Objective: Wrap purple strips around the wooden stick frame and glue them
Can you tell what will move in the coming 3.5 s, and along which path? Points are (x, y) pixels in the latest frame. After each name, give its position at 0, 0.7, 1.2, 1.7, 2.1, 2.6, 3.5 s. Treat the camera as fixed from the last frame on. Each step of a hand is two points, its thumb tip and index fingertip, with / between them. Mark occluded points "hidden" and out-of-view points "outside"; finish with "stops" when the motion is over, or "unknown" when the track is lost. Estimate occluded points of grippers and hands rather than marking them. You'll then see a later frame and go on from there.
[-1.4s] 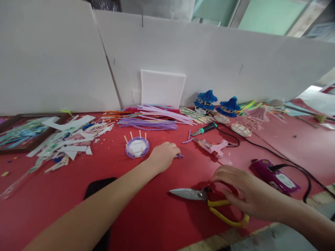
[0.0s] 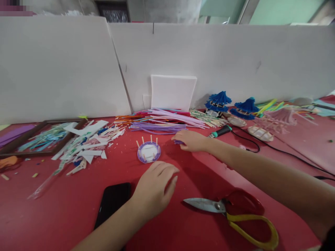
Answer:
long purple pipe cleaner: hidden hidden hidden hidden hidden (150, 111) (152, 196)
bunch of short purple pipe cleaner pieces: (178, 142) (184, 140) (184, 142) stops
left hand: (174, 178)/(179, 173) (160, 168)/(163, 166) (160, 169)/(163, 167) (158, 167)/(161, 165) (159, 167)/(162, 166) (139, 154)/(130, 146) (150, 164)/(160, 154)
right hand: (182, 144)/(174, 142) (189, 139)/(185, 140) (193, 141)/(187, 142) (194, 141)/(186, 139) (178, 135)/(174, 135) (170, 118)/(166, 116) (187, 159)/(177, 165)

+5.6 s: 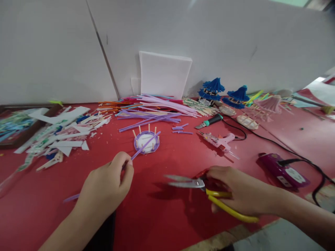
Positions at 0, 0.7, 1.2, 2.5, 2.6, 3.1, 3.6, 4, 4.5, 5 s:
scissors with yellow and red handles: (202, 184) (190, 164) (182, 165) (177, 167) stops
left hand: (129, 164)/(127, 167) (128, 165)/(127, 169) (128, 166)/(127, 171) (122, 166)/(122, 170) (121, 166)/(122, 170) (129, 162)/(130, 159) (129, 159)/(131, 157) (130, 160)/(133, 159) stops
right hand: (211, 198)/(215, 188) (191, 159)/(202, 184) (180, 162)/(193, 184) (178, 164)/(191, 186) (178, 164)/(190, 186) (175, 168)/(189, 190) (176, 165)/(187, 192) (175, 165)/(186, 191) (174, 165)/(186, 191) (174, 168)/(187, 190)

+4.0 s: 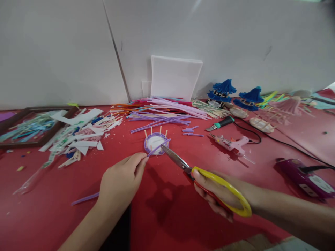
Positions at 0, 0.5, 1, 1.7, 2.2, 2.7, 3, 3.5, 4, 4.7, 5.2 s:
scissors with yellow and red handles: (191, 171) (190, 171) (190, 170) (211, 179) (211, 173) (212, 172) (207, 176) (197, 178) (195, 168) (195, 170) (192, 171)
long purple pipe cleaner: (140, 162) (140, 162) (140, 163) (152, 175) (163, 169) (158, 168) (149, 165) (147, 167) (138, 165) stops
left hand: (143, 160)/(145, 159) (144, 160)/(145, 158) (144, 160)/(146, 158) (161, 170)/(162, 175) (168, 167)/(167, 175) (163, 164)/(163, 173) (156, 160)/(156, 160) (153, 161)/(153, 161) (147, 161)/(147, 157) (145, 159)/(144, 158) (145, 160)/(144, 160)
right hand: (189, 167)/(200, 194) (189, 167)/(201, 194) (189, 170)/(202, 193) (213, 182)/(234, 205) (209, 177)/(237, 201) (211, 171)/(226, 193) (209, 175)/(221, 198) (196, 185)/(213, 201) (194, 169)/(206, 187) (192, 170)/(206, 191) (188, 170)/(205, 193)

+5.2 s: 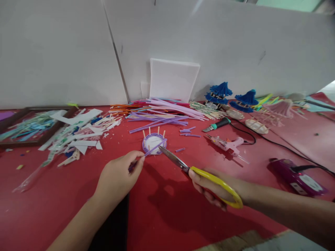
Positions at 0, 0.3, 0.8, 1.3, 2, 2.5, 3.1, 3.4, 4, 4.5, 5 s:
scissors with yellow and red handles: (188, 169) (187, 169) (202, 179) (203, 180) (199, 181) (196, 175) (196, 177) (194, 175) (190, 173) (205, 185) (207, 176)
long purple pipe cleaner: (135, 164) (134, 164) (144, 172) (150, 163) (143, 172) (139, 169) (137, 168) (136, 168) (137, 169) (151, 175) (162, 167)
left hand: (143, 159)/(142, 159) (143, 159)/(143, 158) (152, 165)/(153, 166) (151, 152)/(162, 149) (148, 149)/(150, 144) (151, 164)/(150, 158) (148, 161)/(147, 158) (148, 161)/(146, 159) (148, 163)/(147, 159) (159, 170)/(159, 168) (163, 167)/(162, 170)
right hand: (184, 169)/(200, 191) (184, 169)/(198, 190) (199, 185)/(218, 203) (199, 189)/(215, 201) (196, 187)/(214, 203) (194, 175)/(209, 196) (195, 179)/(209, 198) (191, 172)/(205, 196) (188, 172)/(202, 194) (203, 184)/(222, 212) (205, 176)/(224, 199)

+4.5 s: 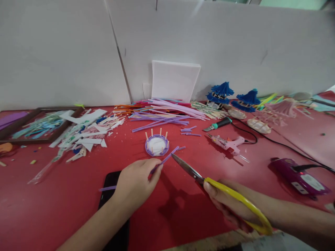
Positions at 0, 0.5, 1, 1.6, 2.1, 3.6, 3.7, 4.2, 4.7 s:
scissors with yellow and red handles: (203, 181) (205, 173) (203, 176) (195, 167) (193, 173) (205, 179) (208, 176) (205, 172) (204, 171)
long purple pipe cleaner: (152, 172) (163, 164) (150, 162) (146, 161) (142, 163) (155, 168) (167, 164) (168, 158) (150, 154)
left hand: (159, 166)/(159, 165) (163, 164)/(162, 167) (155, 158)/(156, 154) (150, 159)/(151, 157) (146, 160)/(147, 158) (161, 164)/(163, 165) (166, 165)/(169, 166) (165, 159)/(167, 162) (153, 154)/(155, 152)
right hand: (201, 180)/(219, 207) (204, 173)/(222, 195) (203, 174)/(216, 197) (192, 169)/(207, 189) (192, 173)/(207, 194) (200, 185)/(224, 201) (205, 181)/(228, 201) (201, 174)/(218, 193) (201, 171)/(214, 193)

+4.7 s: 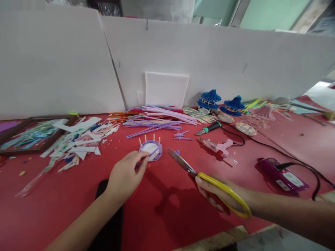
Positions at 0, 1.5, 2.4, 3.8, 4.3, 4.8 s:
scissors with yellow and red handles: (195, 174) (185, 181) (198, 177) (190, 187) stops
long purple pipe cleaner: (143, 160) (150, 158) (165, 165) hidden hidden hidden
left hand: (147, 160)/(149, 158) (149, 161)/(151, 158) (163, 167)/(164, 168) (149, 121)/(153, 119) (155, 135)/(153, 126) (160, 160)/(149, 132)
right hand: (192, 174)/(205, 195) (180, 188)/(200, 205) (197, 176)/(211, 200) (203, 201)/(200, 191) (204, 140)/(205, 141) (191, 143)/(190, 146)

